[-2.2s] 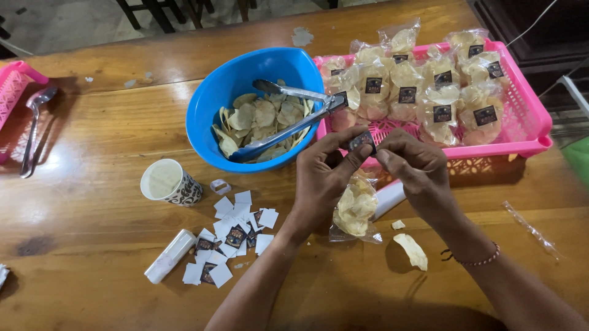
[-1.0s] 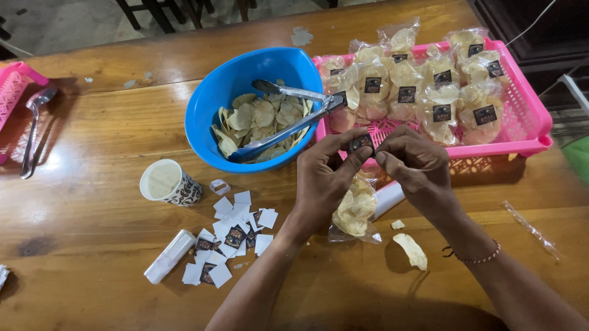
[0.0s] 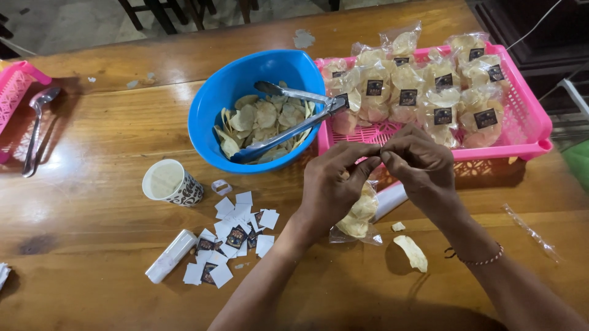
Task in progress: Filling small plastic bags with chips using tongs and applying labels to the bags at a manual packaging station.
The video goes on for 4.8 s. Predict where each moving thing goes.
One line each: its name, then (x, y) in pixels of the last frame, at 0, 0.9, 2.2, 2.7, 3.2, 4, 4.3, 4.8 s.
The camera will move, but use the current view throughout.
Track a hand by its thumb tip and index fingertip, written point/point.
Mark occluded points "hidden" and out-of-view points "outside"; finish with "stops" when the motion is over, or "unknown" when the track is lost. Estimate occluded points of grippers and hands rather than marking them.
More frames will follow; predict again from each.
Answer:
clear plastic bag of chips: (359, 213) (359, 213) (359, 213) (359, 213) (356, 199) (355, 200) (355, 199) (357, 205)
black square sticker label: (378, 152) (361, 141) (378, 145) (365, 150) (367, 175) (369, 210) (368, 211) (360, 207)
left hand: (381, 160)/(382, 150) (348, 140)/(353, 140) (368, 142)/(368, 138) (341, 159)/(355, 142) (357, 209)/(367, 204) (358, 229)/(363, 218) (354, 225)/(361, 216) (332, 212)/(348, 208)
right hand: (379, 155)/(378, 156) (402, 144)/(402, 149) (163, 184)/(172, 180) (195, 202)/(200, 200) (397, 179)/(387, 191) (383, 209)/(376, 209) (380, 210)/(375, 212) (370, 206)/(371, 205)

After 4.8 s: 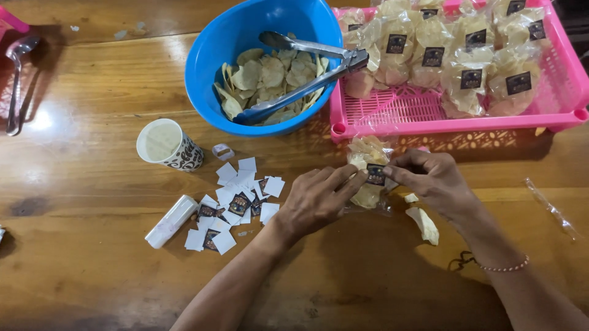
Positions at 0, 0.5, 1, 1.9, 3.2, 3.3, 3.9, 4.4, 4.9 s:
clear plastic bag of chips: (370, 173) (370, 172) (370, 171) (371, 172) (368, 178) (369, 179) (378, 165) (411, 140) (396, 142)
black square sticker label: (375, 175) (371, 175) (372, 174) (372, 172) (372, 178) (374, 182) (366, 184) (411, 165) (395, 167)
left hand: (347, 179)/(363, 175) (363, 181)/(365, 163) (365, 180)/(367, 161) (365, 181)/(365, 166) (356, 169)/(349, 143) (359, 172)/(349, 141) (377, 145)/(377, 143) (408, 122)/(404, 105) (411, 112)/(405, 111)
right hand: (386, 174)/(387, 173) (381, 175)/(383, 176) (381, 174)/(382, 175) (376, 184)/(383, 173) (382, 146)/(387, 147) (385, 143)/(390, 144) (413, 148)/(410, 146) (435, 120)/(436, 115) (441, 115)/(437, 110)

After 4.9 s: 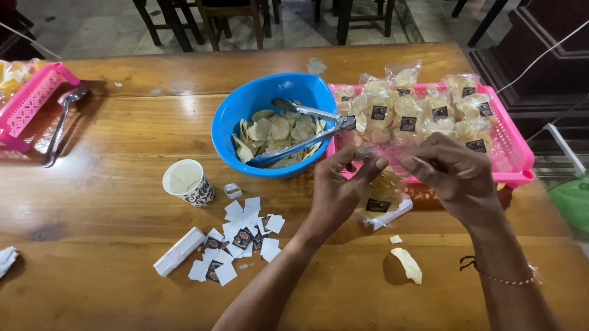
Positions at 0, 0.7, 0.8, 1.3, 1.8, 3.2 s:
clear plastic bag of chips: (380, 188) (369, 190) (367, 194) (394, 196) (393, 187) (361, 195)
black square sticker label: (377, 205) (370, 205) (368, 209) (388, 211) (387, 200) (358, 208)
left hand: (386, 162)/(383, 162) (373, 152)/(362, 172) (374, 153)/(359, 174) (386, 175)/(393, 169) (389, 185)/(382, 185) (363, 149)/(371, 171)
right hand: (411, 167)/(408, 163) (414, 152)/(417, 138) (400, 150)/(404, 148) (417, 167)/(409, 151) (415, 159)/(405, 144) (387, 167)/(387, 152)

